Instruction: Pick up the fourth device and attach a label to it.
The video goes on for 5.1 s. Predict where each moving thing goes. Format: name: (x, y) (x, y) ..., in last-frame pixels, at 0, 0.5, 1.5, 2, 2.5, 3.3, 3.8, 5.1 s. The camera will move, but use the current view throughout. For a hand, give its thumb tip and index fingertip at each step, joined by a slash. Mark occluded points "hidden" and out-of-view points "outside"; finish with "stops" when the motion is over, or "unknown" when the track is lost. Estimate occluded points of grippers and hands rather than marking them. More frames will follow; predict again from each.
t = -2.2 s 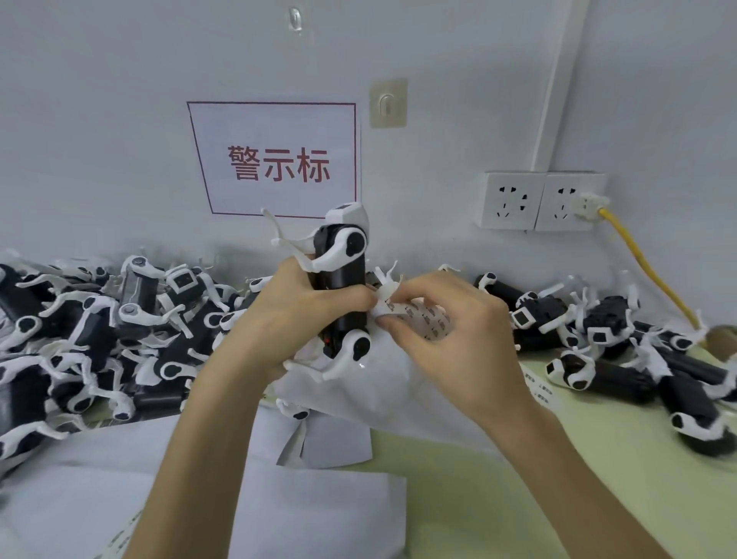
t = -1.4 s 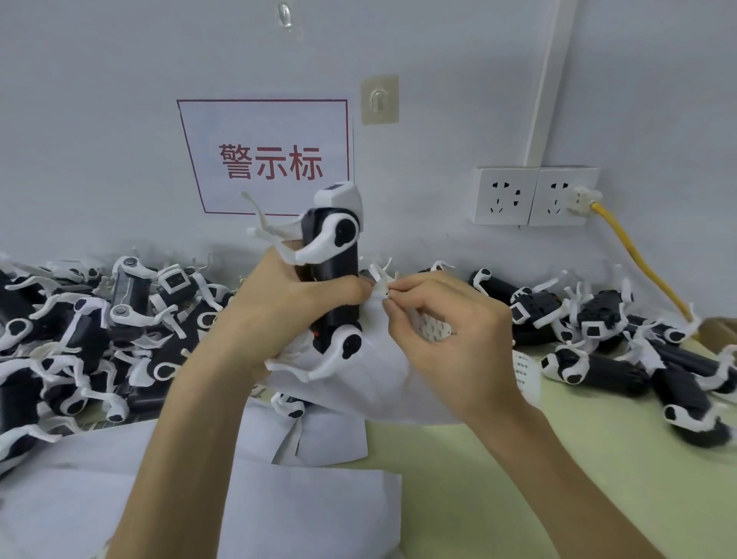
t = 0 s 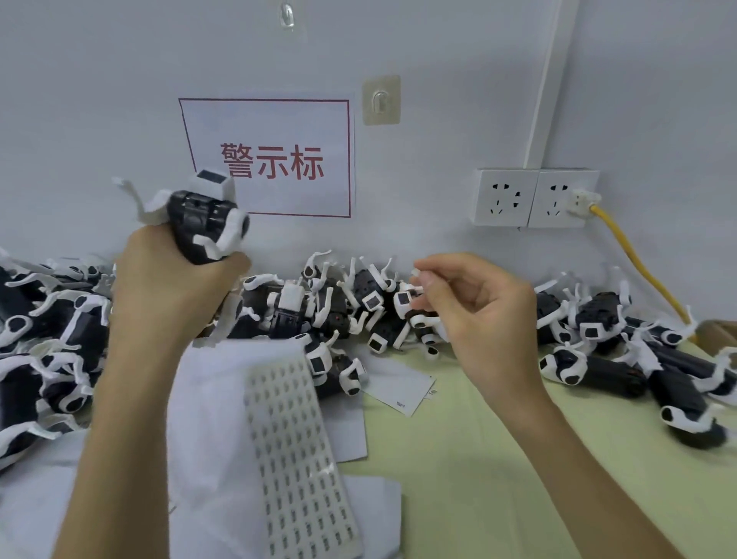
black and white robot dog toy: (201, 231) (355, 273) (370, 277) (380, 299) (347, 265) (423, 252) (420, 310) (421, 275)
small white label sticker: (416, 272) (433, 264) (423, 279) (421, 314) (431, 243) (508, 208) (481, 229) (441, 256)
left hand: (234, 259)/(223, 262) (400, 279)/(407, 259) (410, 302)/(418, 288) (419, 315)/(396, 309) (367, 227)/(376, 238) (371, 319)/(396, 300) (429, 278)/(445, 283) (406, 201)/(389, 189)
right hand: (425, 273)/(417, 266) (429, 266)/(433, 246) (422, 283)/(430, 277) (424, 318)/(429, 317) (412, 295)/(422, 245) (488, 249)/(496, 211) (465, 268)/(475, 234) (444, 251)/(443, 264)

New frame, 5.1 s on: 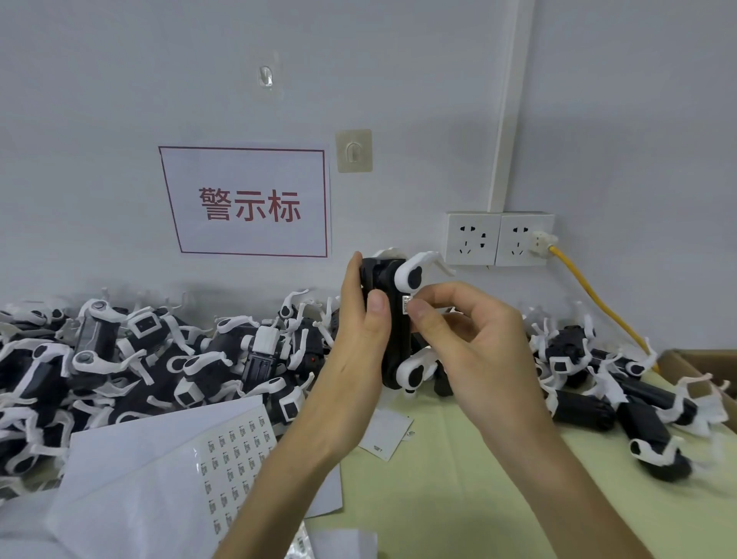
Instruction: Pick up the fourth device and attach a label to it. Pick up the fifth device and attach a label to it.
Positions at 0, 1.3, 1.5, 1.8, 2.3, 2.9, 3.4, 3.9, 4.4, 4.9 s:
black and white robot dog toy: (389, 320) (388, 305) (389, 304) (388, 304) (388, 312) (409, 331) (378, 348) (444, 420) hidden hidden
black and white robot dog toy: (280, 403) (280, 403) (280, 403) (280, 403) (280, 403) (280, 403) (280, 403) (280, 403) (309, 407) (328, 410)
small white label sticker: (407, 304) (409, 303) (409, 303) (409, 303) (407, 310) hidden hidden (456, 410) hidden hidden
left hand: (371, 253)/(358, 238) (399, 308)/(350, 235) (399, 310)/(351, 238) (405, 308)/(352, 235) (405, 324)/(372, 241) (431, 314)/(433, 267) (395, 325)/(408, 326) (428, 388)/(424, 363) (367, 395)/(353, 355) (329, 399)/(350, 383)
right hand: (409, 299)/(408, 313) (413, 301)/(408, 306) (413, 300)/(409, 306) (414, 300)/(410, 308) (399, 319)/(408, 311) (424, 317)/(430, 330) (488, 299)/(481, 292) (472, 397)/(465, 397) outside (589, 309)/(567, 303)

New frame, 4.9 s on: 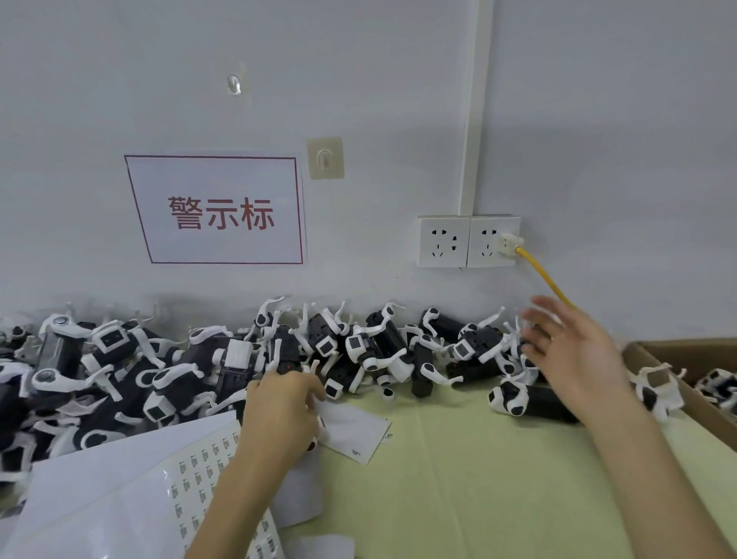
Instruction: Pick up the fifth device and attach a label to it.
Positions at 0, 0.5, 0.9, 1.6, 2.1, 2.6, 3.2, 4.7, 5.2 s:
black and white robot dog toy: (302, 417) (319, 394) (326, 381) (354, 347) (339, 356) (275, 337) (258, 327) (277, 379) (287, 377)
white sheet of small labels: (159, 507) (159, 507) (159, 507) (159, 507) (159, 507) (159, 507) outside (356, 480) (354, 463)
left hand: (305, 406)/(326, 389) (298, 335)/(301, 332) (280, 334)/(284, 333) (352, 320)/(390, 330) (331, 314)/(364, 318) (265, 295)/(294, 308) (279, 298)/(291, 302) (327, 407)/(332, 359) (325, 402)/(322, 374)
right hand: (552, 306)/(532, 301) (383, 381)/(378, 359) (307, 414)/(313, 387) (367, 342)/(355, 307) (347, 360)/(337, 308) (346, 384)/(319, 358) (226, 553)/(256, 518) (376, 350)/(357, 351) (331, 391)/(335, 378)

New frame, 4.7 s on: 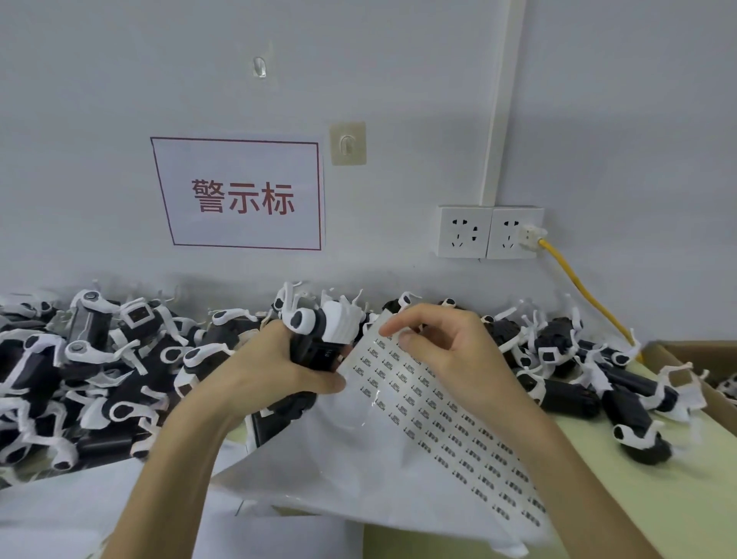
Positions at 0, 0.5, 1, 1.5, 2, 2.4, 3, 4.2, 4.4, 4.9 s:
black and white robot dog toy: (311, 352) (315, 352) (323, 343) (316, 336) (334, 330) (314, 321) (317, 316) (314, 320) (313, 322) (308, 312)
white sheet of small labels: (391, 449) (385, 435) (384, 429) (378, 425) (382, 420) (367, 407) (373, 416) (366, 419) stops
left hand: (349, 387)/(354, 341) (347, 382)/(344, 355) (355, 378)/(354, 344) (351, 369)/(349, 333) (358, 359)/(354, 339) (354, 352)/(358, 311) (356, 349)/(357, 319) (352, 357)/(363, 321) (351, 361)/(366, 323) (352, 350)/(360, 314)
right hand: (398, 334)/(380, 334) (353, 372)/(357, 360) (363, 351)/(367, 360) (366, 352)/(368, 352) (379, 342)/(379, 347) (372, 344)/(378, 333) (380, 331)/(380, 334) (373, 335)/(384, 331) (376, 332)/(385, 334) (382, 327)/(384, 320)

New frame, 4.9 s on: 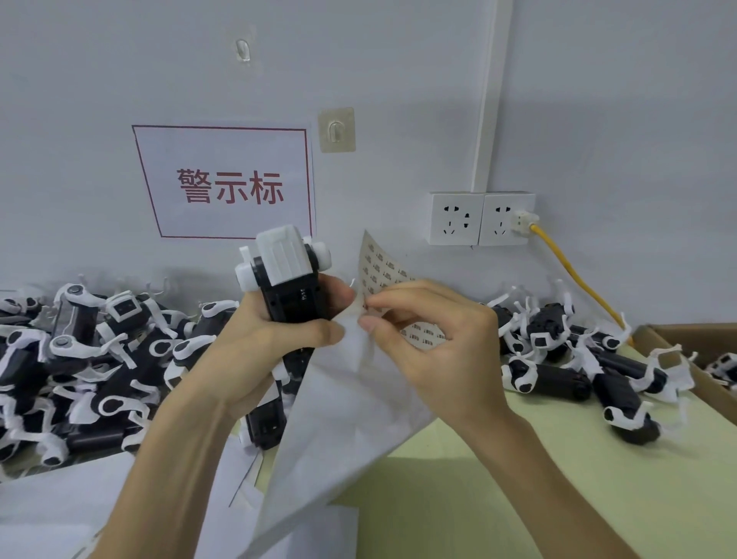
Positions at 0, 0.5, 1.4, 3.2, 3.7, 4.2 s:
black and white robot dog toy: (295, 300) (298, 300) (295, 297) (308, 261) (322, 267) (336, 272)
white sheet of small labels: (351, 403) (354, 406) (351, 407) (415, 475) stops
small white label sticker: hidden hidden (364, 309) (373, 290) (371, 287) (400, 306)
left hand: (341, 337)/(348, 301) (343, 346)/(350, 304) (344, 336)/(344, 306) (382, 296)/(365, 268) unknown
right hand: (371, 313)/(373, 306) (373, 315)/(376, 323) (373, 309)/(373, 315) (365, 298)/(370, 261) (369, 293)/(372, 277) (393, 308)/(410, 310)

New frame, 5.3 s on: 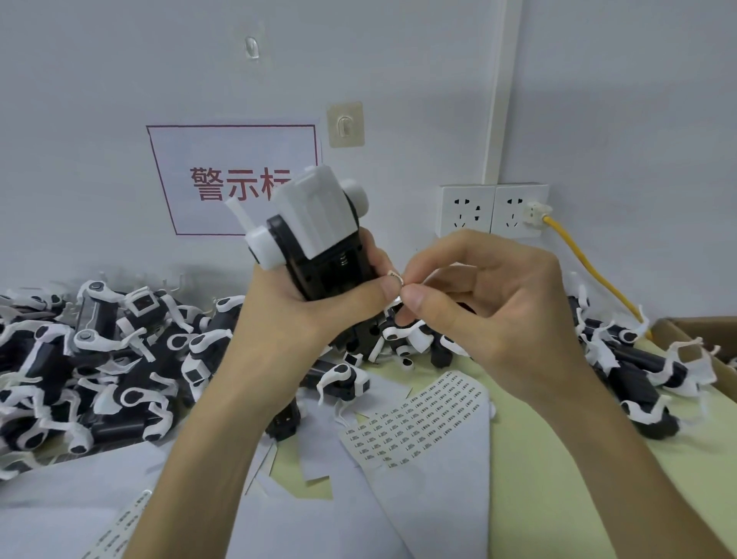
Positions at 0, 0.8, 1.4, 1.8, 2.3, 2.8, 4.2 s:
black and white robot dog toy: (328, 263) (364, 283) (329, 256) (324, 263) (343, 273) (337, 257) (352, 274)
small white label sticker: (397, 278) (392, 280) (388, 282) (386, 255) (420, 243) (414, 275) (415, 266)
left hand: (400, 288)/(382, 265) (374, 313)/(387, 286) (392, 288)/(376, 276) (392, 266)/(372, 251) (410, 271)/(398, 255) (400, 273)/(384, 259) (416, 276)/(401, 264)
right hand: (400, 287)/(407, 283) (403, 322)/(400, 318) (396, 287)/(396, 289) (432, 242)/(426, 248) (418, 248)/(427, 247) (412, 279)/(423, 280) (421, 261)/(428, 268)

